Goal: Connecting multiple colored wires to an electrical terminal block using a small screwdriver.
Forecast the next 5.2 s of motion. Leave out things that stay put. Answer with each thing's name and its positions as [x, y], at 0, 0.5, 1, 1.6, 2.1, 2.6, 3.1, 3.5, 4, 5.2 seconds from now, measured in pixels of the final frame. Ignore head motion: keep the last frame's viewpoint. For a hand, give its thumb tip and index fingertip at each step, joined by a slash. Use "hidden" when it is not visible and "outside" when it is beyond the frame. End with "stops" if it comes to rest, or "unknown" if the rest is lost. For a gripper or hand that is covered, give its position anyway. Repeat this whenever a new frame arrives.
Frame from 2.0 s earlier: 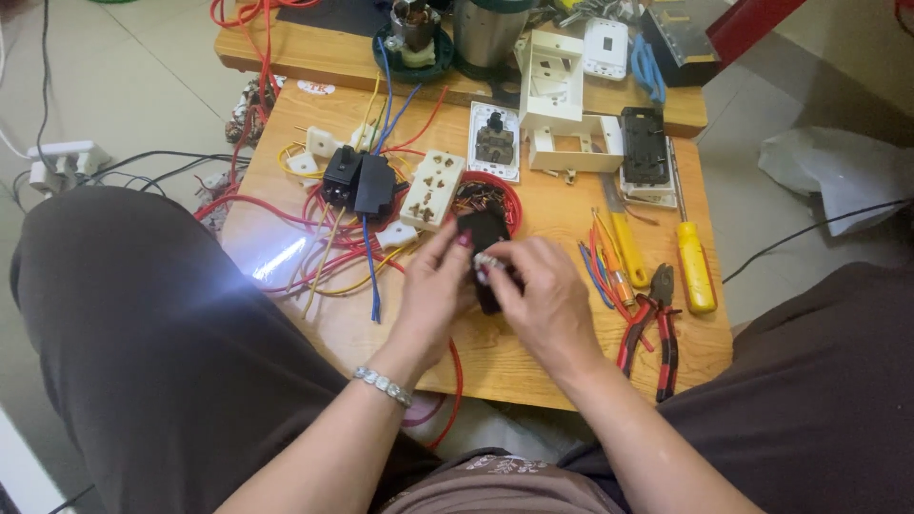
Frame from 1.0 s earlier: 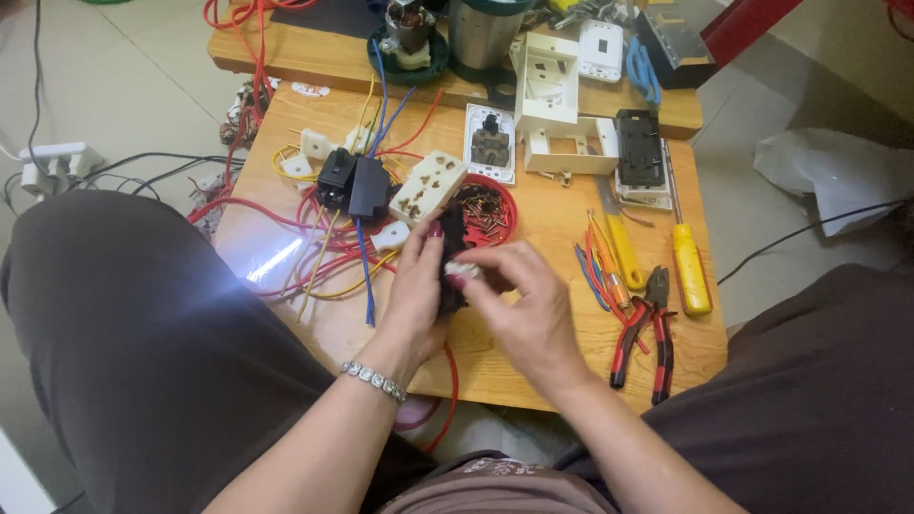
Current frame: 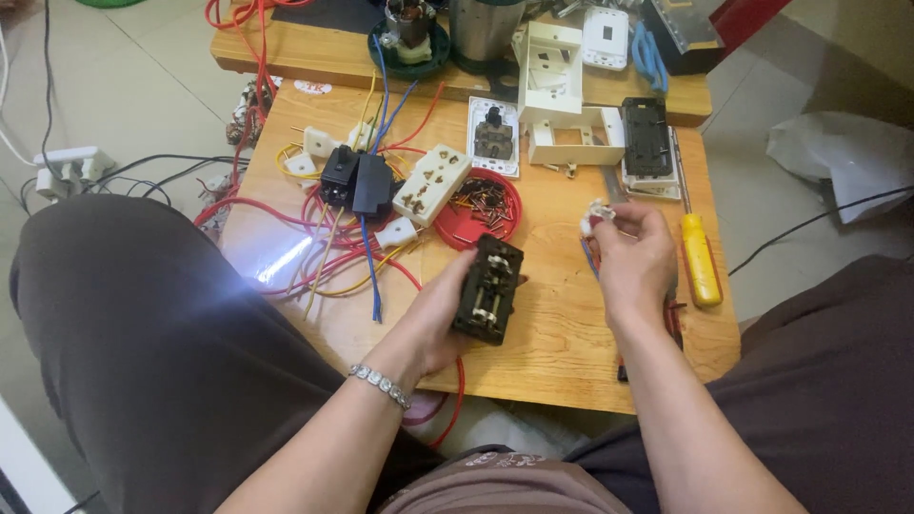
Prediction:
black socket terminal block: [488, 288] [495, 293] [515, 301] [511, 290] [495, 296] stops
crumpled white tissue: [596, 218] [604, 220] [558, 175] stops
black switches with blue and yellow leads: [357, 181] [357, 181] [357, 181] [357, 181] [353, 180] [352, 184] [354, 185] [356, 189] [359, 180] [319, 167]
cream multi-outlet socket: [431, 184] [431, 184] [431, 184] [431, 184] [431, 184] [431, 184] [431, 184] [431, 184] [429, 195] [460, 166]
left hand: [478, 241]/[495, 255] [514, 287]/[493, 251] [525, 331]/[517, 263] [502, 278]/[500, 256] [362, 230]/[338, 201] [351, 236]/[332, 207] [363, 237]/[325, 195] [363, 232]/[324, 189] [363, 227]/[325, 190] [335, 216]/[288, 176]
right hand: [595, 226]/[610, 212] [611, 225]/[621, 215] [572, 179]/[581, 176] [535, 216]/[541, 204] [534, 235]/[528, 222] [517, 246]/[506, 235] [500, 254]/[489, 247] [500, 257]/[489, 249] [436, 217]/[434, 172] [412, 199]/[406, 189]

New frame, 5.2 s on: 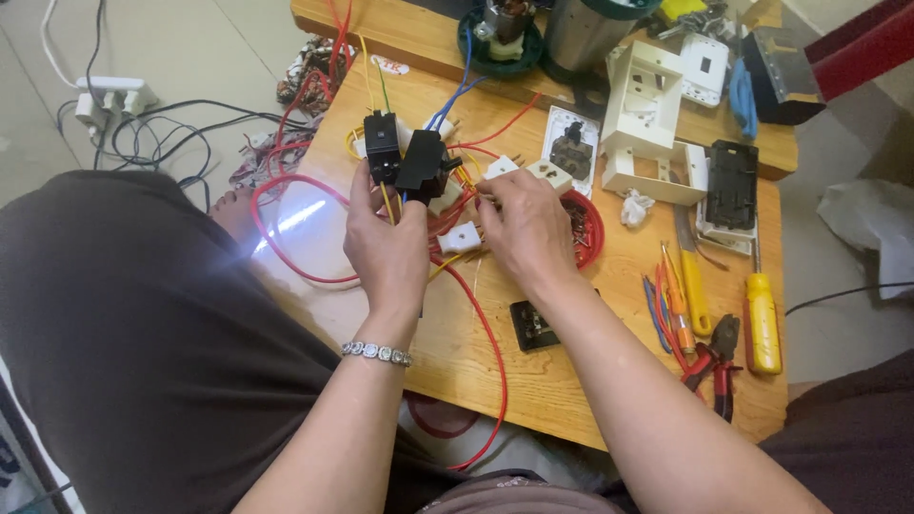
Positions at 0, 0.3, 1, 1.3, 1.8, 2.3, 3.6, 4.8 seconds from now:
black socket terminal block: [543, 323] [543, 323] [543, 323] [543, 323] [543, 323] [543, 323] [543, 323] [573, 315]
black switches with blue and yellow leads: [406, 157] [399, 154] [394, 153] [385, 151] [394, 153] [420, 165] [442, 179] [442, 179]
cream multi-outlet socket: [543, 183] [546, 178] [504, 203] [527, 195] stops
yellow wire: [446, 264] [446, 264] [446, 264] [446, 264] [440, 276] [479, 295] [533, 300] [550, 270]
white plug with red cord: [460, 238] [460, 238] [460, 238] [452, 246] [467, 247] [485, 247] stops
left hand: [409, 211]/[366, 158] [406, 206]/[356, 156] [403, 207]/[353, 156] [402, 205]/[345, 155] [407, 206]/[353, 153] [423, 222]/[382, 160] [545, 268]/[541, 254] [559, 352]/[547, 268]
right hand: [484, 206]/[478, 194] [477, 183]/[475, 176] [499, 169]/[502, 165] [457, 233]/[448, 226] [456, 281]/[453, 268] [496, 300]/[488, 293] [511, 430]/[491, 396] [673, 311]/[679, 309]

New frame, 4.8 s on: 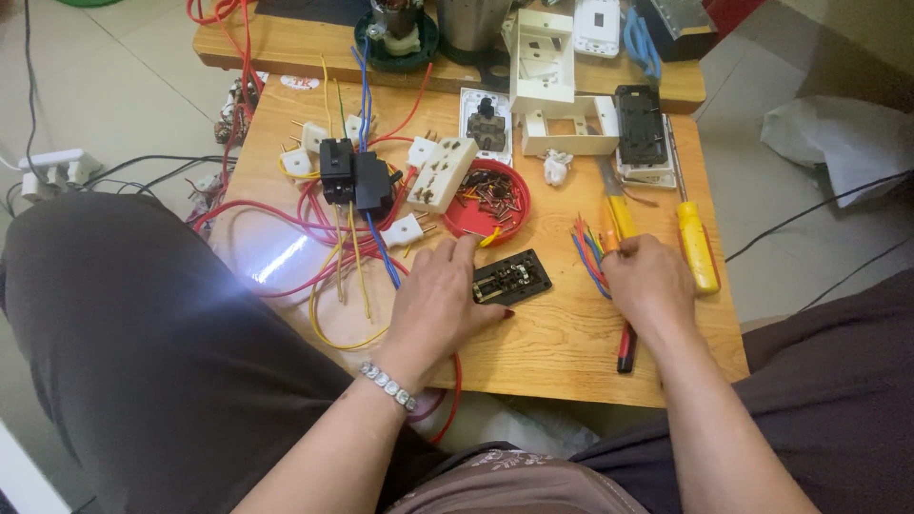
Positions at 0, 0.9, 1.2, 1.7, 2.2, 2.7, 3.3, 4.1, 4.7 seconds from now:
black socket terminal block: [507, 280] [493, 277] [488, 277] [481, 276] [497, 297] [498, 288] [498, 284] [509, 270] [462, 238]
yellow wire: [483, 243] [470, 238] [466, 236] [454, 228] [487, 254] [499, 259] [504, 259] [479, 246] [419, 223]
small orange screwdriver: [610, 243] [562, 250] [558, 249] [552, 253] [562, 244] [577, 235] [565, 242] [575, 231] [511, 276]
left hand: [502, 317]/[476, 241] [482, 312]/[463, 263] [478, 312]/[460, 260] [467, 301]/[451, 260] [480, 329]/[469, 279] [491, 309]/[480, 283] [491, 301]/[488, 270] [505, 289]/[495, 263] [455, 237]/[452, 226]
right hand: [613, 257]/[624, 255] [543, 279]/[549, 260] [536, 277]/[543, 259] [534, 277]/[540, 261] [540, 280]/[546, 261] [543, 259]/[549, 246] [543, 260]/[539, 252] [543, 234]/[537, 224] [532, 290]/[511, 270]

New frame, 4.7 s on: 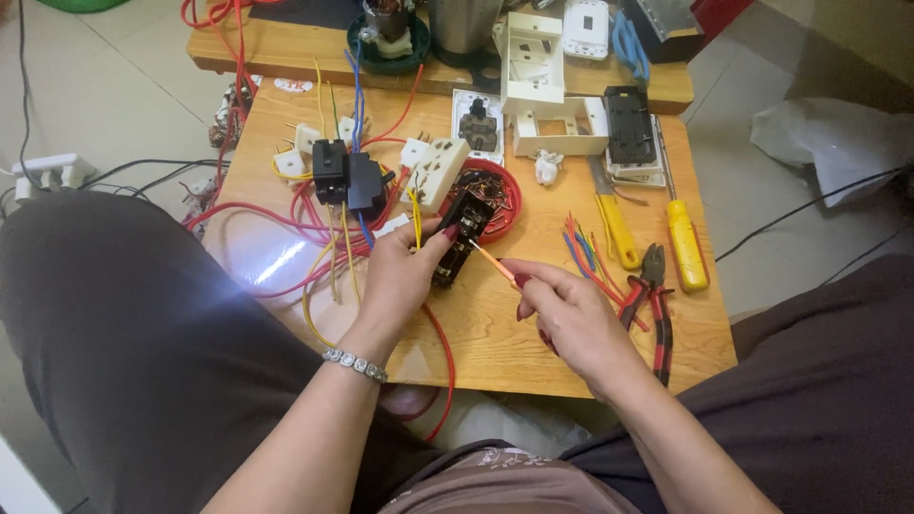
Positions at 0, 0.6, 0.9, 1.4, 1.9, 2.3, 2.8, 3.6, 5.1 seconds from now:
black socket terminal block: [460, 237] [462, 235] [469, 226] [469, 222] [471, 224] [472, 224] [473, 226] [468, 224] [477, 224]
yellow wire: [417, 223] [423, 223] [436, 226] [439, 225] [443, 225] stops
small orange screwdriver: [508, 274] [514, 279] [523, 285] [523, 270] stops
left hand: [453, 236]/[450, 226] [450, 241]/[451, 224] [459, 242]/[464, 225] [454, 241]/[463, 219] [456, 241]/[468, 222] [458, 242]/[470, 224] [459, 244]/[471, 223] [461, 247]/[467, 220] [467, 243]/[475, 217]
right hand: [529, 289]/[508, 269] [530, 283]/[510, 264] [523, 274]/[499, 275] [527, 285]/[514, 261] [525, 297]/[519, 257] [525, 286]/[515, 259] [533, 285]/[519, 280] [534, 286]/[512, 290] [540, 277]/[530, 276]

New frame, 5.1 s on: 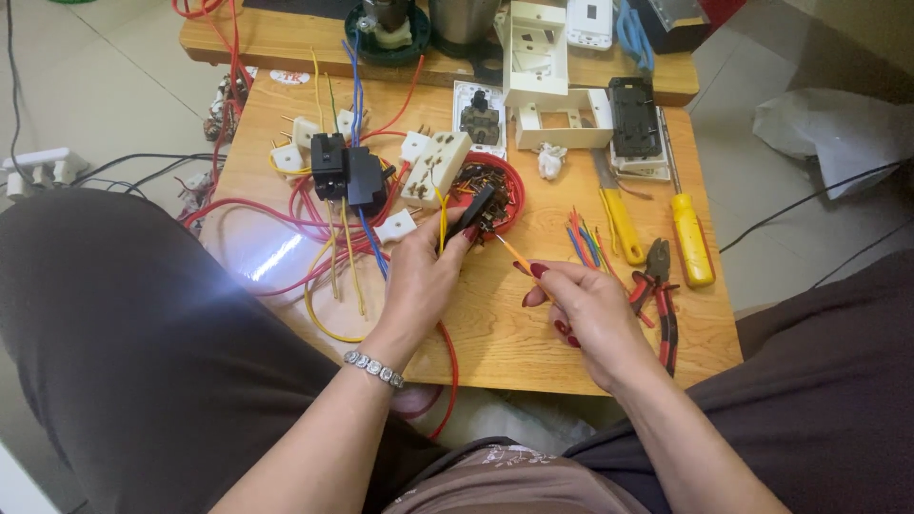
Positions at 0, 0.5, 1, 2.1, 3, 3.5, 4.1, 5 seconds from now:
black socket terminal block: [474, 220] [472, 218] [468, 217] [468, 213] [475, 219] [503, 239] [559, 225] [538, 237]
yellow wire: [443, 226] [440, 223] [436, 222] [435, 221] [431, 220] [459, 230] [486, 253] [484, 290]
small orange screwdriver: [527, 266] [531, 266] [538, 269] [531, 260] [564, 261] [556, 243] hidden hidden
left hand: [465, 239]/[472, 213] [462, 236]/[470, 212] [460, 236]/[467, 209] [459, 233]/[466, 208] [461, 228]/[468, 209] [506, 235]/[504, 217] [493, 257]/[490, 235] [494, 273]/[491, 267]
right hand: [539, 273]/[528, 271] [550, 272]/[527, 289] [532, 290]/[532, 258] [540, 284]/[532, 257] [559, 286]/[564, 246] [523, 257]/[520, 245] [580, 239]/[575, 232] [546, 245]/[518, 230]

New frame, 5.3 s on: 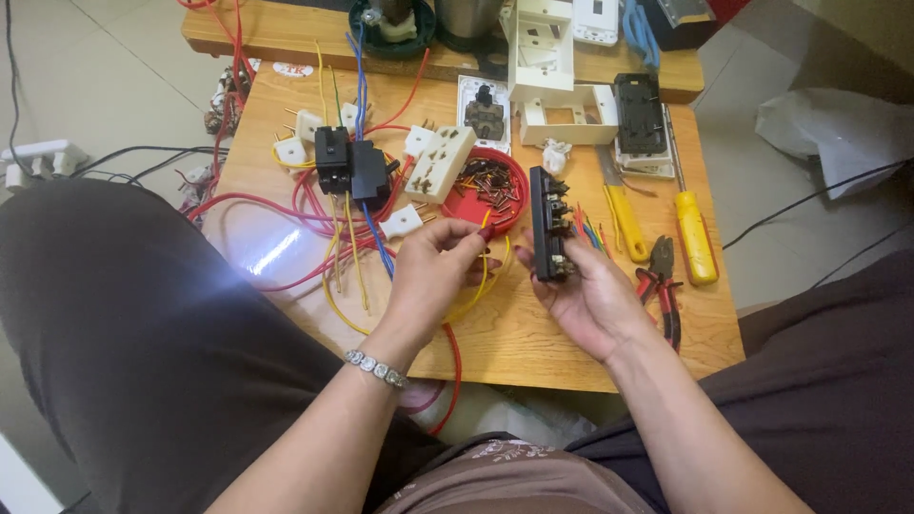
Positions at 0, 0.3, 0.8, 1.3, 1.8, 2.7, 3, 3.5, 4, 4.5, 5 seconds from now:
black socket terminal block: [548, 224] [554, 217] [550, 225] [544, 230] [542, 224] [521, 236] [521, 240] [502, 245] [509, 249] stops
yellow wire: [483, 278] [476, 279] [501, 226] [500, 221] [482, 266] [475, 280] [477, 281] [479, 290] [486, 291] [492, 290] [494, 288]
left hand: [479, 241]/[484, 233] [485, 247]/[489, 223] [493, 243]/[500, 225] [490, 236]/[494, 222] [483, 232]/[488, 220] [483, 227]/[492, 224] [491, 231]/[489, 230] [484, 242]/[481, 239] [491, 253]/[492, 247] [500, 255]/[496, 251] [504, 257]/[502, 254]
right hand: [563, 238]/[548, 230] [566, 237]/[541, 224] [569, 244]/[537, 234] [555, 247]/[522, 232] [572, 230]/[558, 221] [547, 237]/[533, 231] [544, 236]/[533, 228] [537, 241]/[536, 222] [521, 239]/[523, 227] [544, 227]/[538, 223] [539, 229]/[541, 225]

